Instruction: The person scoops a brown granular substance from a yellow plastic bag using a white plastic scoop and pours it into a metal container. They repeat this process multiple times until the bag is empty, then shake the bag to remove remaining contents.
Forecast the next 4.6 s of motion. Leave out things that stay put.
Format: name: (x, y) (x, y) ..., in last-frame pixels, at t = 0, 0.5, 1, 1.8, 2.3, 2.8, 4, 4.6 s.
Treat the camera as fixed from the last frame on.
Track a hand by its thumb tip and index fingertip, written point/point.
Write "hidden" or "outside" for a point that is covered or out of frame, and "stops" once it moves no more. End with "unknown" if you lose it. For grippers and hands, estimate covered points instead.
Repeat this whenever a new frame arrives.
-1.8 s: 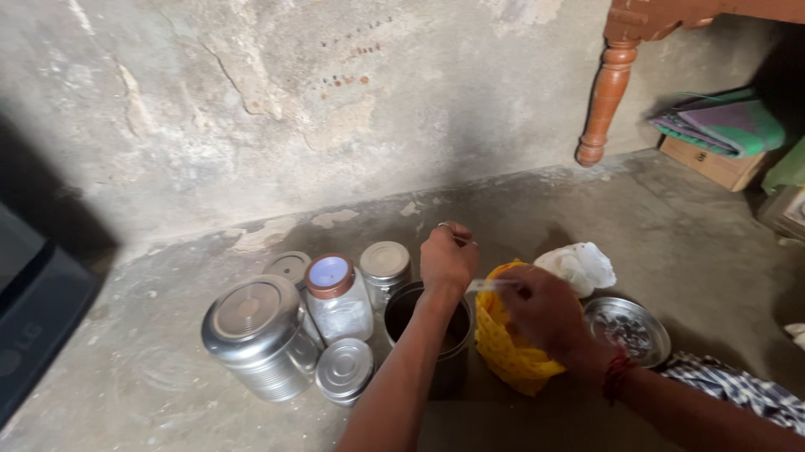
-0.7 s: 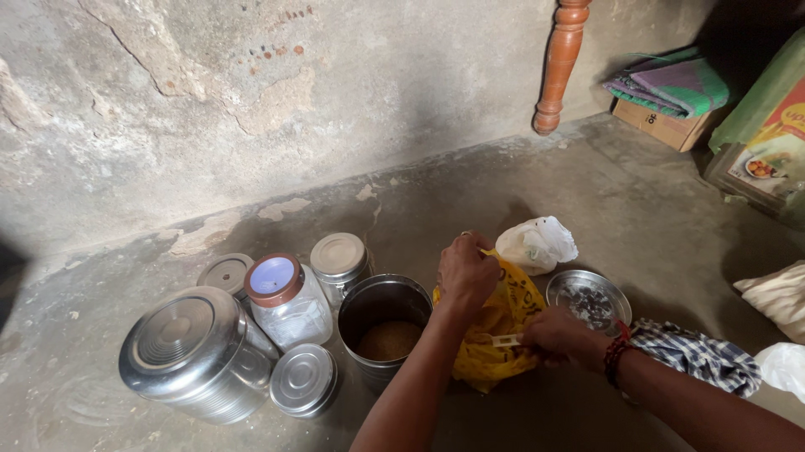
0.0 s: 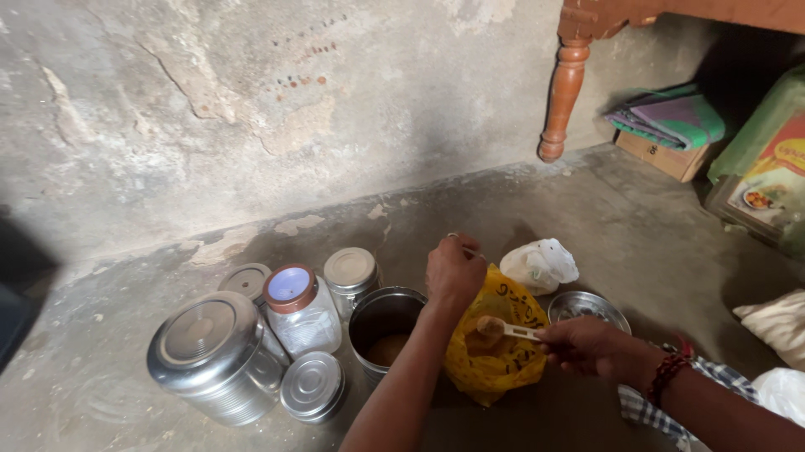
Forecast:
white plastic scoop: (513, 330) (435, 317) (409, 345) (495, 334) (505, 342) (498, 333) (485, 302) (403, 326)
yellow plastic bag: (496, 339) (479, 359) (479, 359) (493, 340) (496, 327) (491, 326) (485, 343) (485, 343)
left hand: (477, 258)/(473, 247) (415, 245)/(410, 236) (425, 259)/(421, 247) (477, 261)/(478, 249) (474, 267)/(476, 256) (472, 270)/(473, 257) (444, 242)/(439, 231) (405, 246)/(401, 234)
right hand: (540, 332)/(541, 341) (459, 316)/(457, 324) (424, 355)/(416, 343) (521, 330)/(528, 337) (526, 345)/(529, 345) (512, 325)/(516, 323) (519, 303)/(515, 307) (422, 324)/(419, 318)

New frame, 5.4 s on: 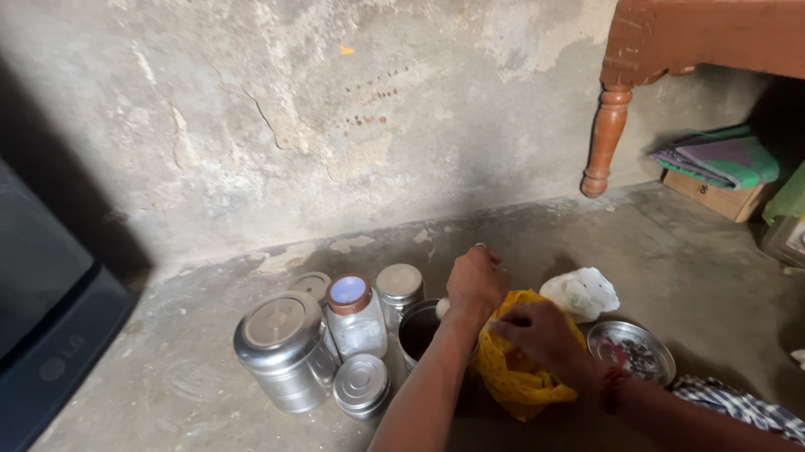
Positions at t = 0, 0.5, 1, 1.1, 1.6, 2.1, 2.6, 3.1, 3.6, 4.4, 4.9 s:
white plastic scoop: (475, 321) (554, 341) (535, 344) (529, 355) (534, 360) (545, 337) (478, 327) (477, 326) (558, 347) (567, 346) (550, 364)
yellow plastic bag: (523, 359) (540, 353) (532, 342) (532, 341) (534, 343) (534, 357) (534, 357) (534, 357) (541, 356) (542, 343) (542, 341)
left hand: (496, 272)/(494, 261) (523, 291)/(524, 278) (518, 293)/(518, 283) (516, 294)/(516, 285) (517, 291)/(519, 283) (515, 272)/(511, 262) (458, 261)/(454, 249) (469, 272)/(468, 262) (539, 341)/(535, 318) (538, 371)/(550, 346) (531, 365)/(542, 349)
right hand: (491, 323)/(494, 323) (574, 343)/(575, 350) (548, 348)/(549, 352) (543, 358)/(542, 358) (553, 364)/(551, 372) (571, 346)/(571, 353) (495, 328)/(499, 341) (492, 332)/(491, 323) (571, 345)/(574, 347) (580, 346)/(583, 351) (555, 363)/(558, 370)

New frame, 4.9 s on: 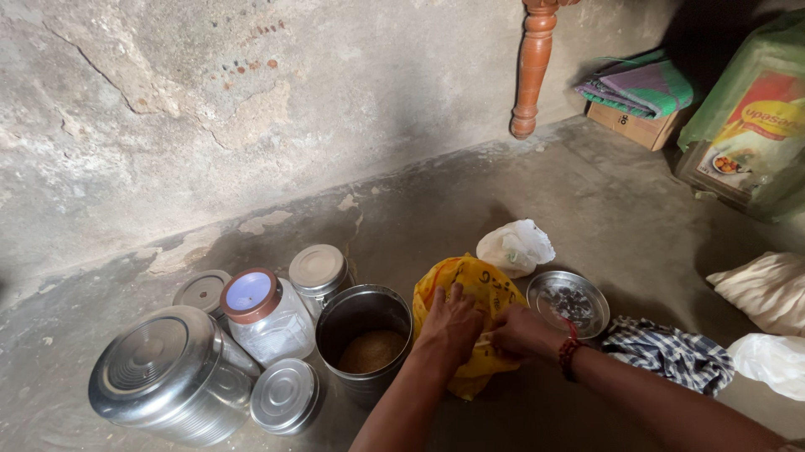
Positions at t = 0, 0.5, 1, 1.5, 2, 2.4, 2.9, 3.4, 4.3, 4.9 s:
white plastic scoop: (485, 336) (482, 342) (484, 339) (500, 336) (444, 306) (374, 338) (429, 300) (504, 315) (495, 322) (489, 327)
yellow plastic bag: (473, 319) (472, 320) (477, 333) (472, 357) (452, 362) (452, 362) (452, 362) (476, 323) (488, 310) (486, 320)
left hand: (463, 347)/(474, 325) (466, 359)/(479, 332) (477, 313)/(473, 301) (465, 279)/(456, 276) (394, 230)/(386, 240) (353, 235)/(350, 247) (402, 254)/(396, 265) (472, 361)/(484, 342) (471, 311)/(473, 303) (447, 330)/(452, 317)
right hand: (490, 336)/(494, 341) (480, 339)/(483, 342) (504, 338)/(507, 346) (534, 336)/(535, 344) (479, 303)/(488, 315) (389, 335)/(389, 332) (457, 311)/(452, 298) (516, 313)/(515, 323) (494, 329)/(495, 338) (511, 325)/(510, 332)

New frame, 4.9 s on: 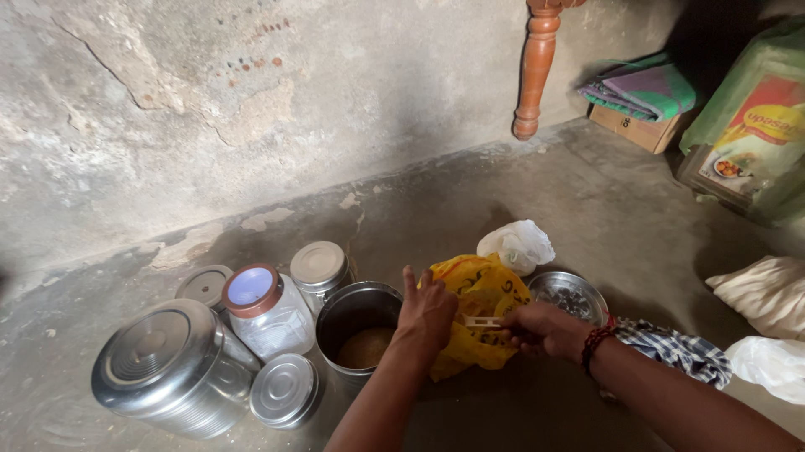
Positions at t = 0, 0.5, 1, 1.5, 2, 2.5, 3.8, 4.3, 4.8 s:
white plastic scoop: (481, 321) (491, 315) (409, 299) (350, 332) (465, 277) (488, 294) (482, 307) (388, 310) (353, 334)
yellow plastic bag: (475, 313) (464, 328) (450, 332) (450, 332) (450, 332) (471, 307) (464, 326) stops
left hand: (438, 323)/(443, 311) (425, 293)/(440, 280) (331, 246)/(346, 228) (330, 262)/(341, 246) (423, 258)/(405, 248) (458, 293)/(426, 264) (418, 255)/(403, 229) (328, 243)/(312, 226) (339, 256)/(327, 241)
right hand: (502, 320)/(501, 327) (516, 316)/(519, 326) (445, 295)/(443, 304) (375, 339)/(368, 329) (488, 287)/(485, 283) (495, 294)/(502, 304) (504, 310)/(510, 320) (418, 309)/(414, 314) (375, 341)/(382, 339)

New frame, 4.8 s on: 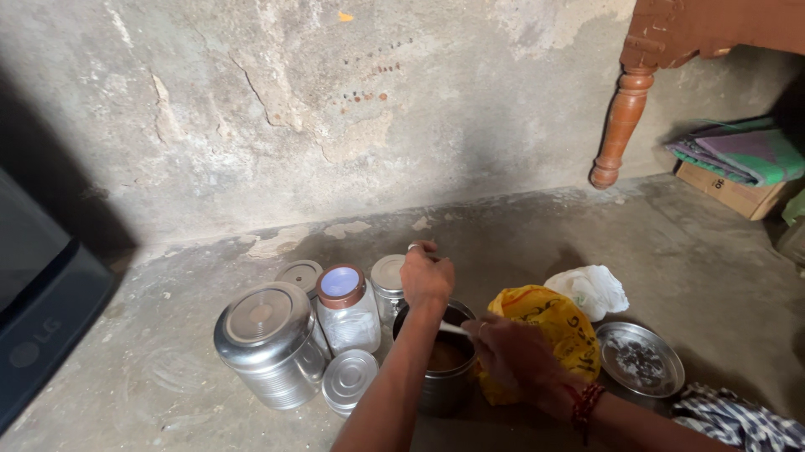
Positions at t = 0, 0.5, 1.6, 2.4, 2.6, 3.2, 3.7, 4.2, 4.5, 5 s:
white plastic scoop: (450, 328) (561, 318) (536, 347) (559, 329) (542, 314) (455, 332) (522, 306) (577, 336) (572, 346) (556, 352)
yellow plastic bag: (543, 340) (543, 340) (556, 332) (549, 343) (549, 343) (549, 343) (549, 343) (560, 337) (561, 340) (558, 345)
left hand: (442, 263)/(431, 249) (526, 292)/(508, 273) (522, 310)/(508, 283) (507, 266)/(491, 245) (481, 256)/(465, 239) (447, 264)/(433, 246) (487, 274)/(468, 258) (552, 329)/(512, 292) (556, 340)/(503, 312) (535, 349)/(487, 313)
right hand: (471, 336)/(474, 337) (584, 323)/(576, 322) (541, 352)/(538, 356) (586, 338)/(586, 345) (572, 324)/(570, 332) (476, 337)/(466, 328) (547, 318)/(538, 307) (590, 342)/(585, 343) (583, 345)/(582, 345) (572, 354)/(562, 358)

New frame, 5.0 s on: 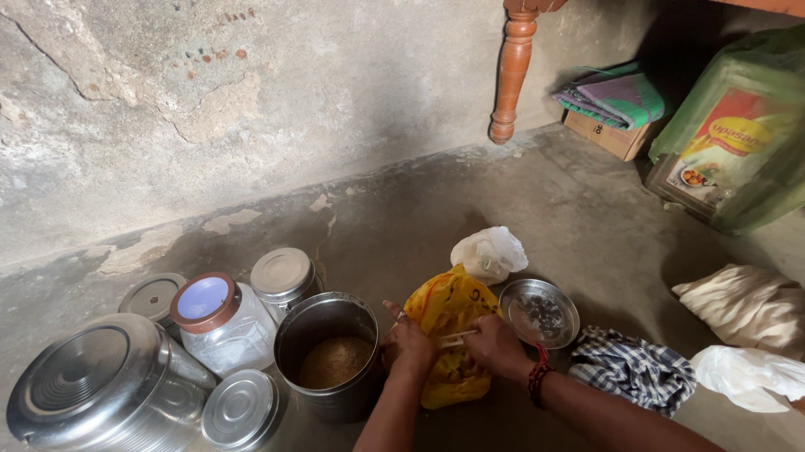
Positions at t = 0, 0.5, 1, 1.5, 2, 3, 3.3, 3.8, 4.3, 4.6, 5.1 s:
white plastic scoop: (454, 338) (459, 338) (474, 331) (416, 304) (306, 369) (488, 325) (478, 326) (466, 340) (452, 343) (464, 337) (464, 313)
yellow plastic bag: (453, 333) (467, 327) (467, 338) (425, 385) (425, 385) (462, 340) (451, 328) (458, 326) (461, 324) (463, 324) (453, 343)
left hand: (434, 336)/(381, 304) (447, 316)/(397, 276) (425, 299)/(397, 254) (335, 252)/(315, 225) (275, 277)/(263, 257) (454, 372)/(447, 329) (430, 356)/(440, 330) (447, 324)/(396, 295) (431, 328)/(400, 318) (448, 326)/(401, 295) (398, 274)/(368, 239)
right hand: (470, 338)/(461, 343) (475, 339)/(470, 341) (492, 332)/(490, 340) (451, 306)/(448, 313) (328, 369)/(322, 357) (506, 324)/(500, 329) (492, 325)/(493, 327) (485, 337)/(481, 348) (462, 343)/(463, 350) (481, 340)/(480, 343) (489, 316)/(486, 327)

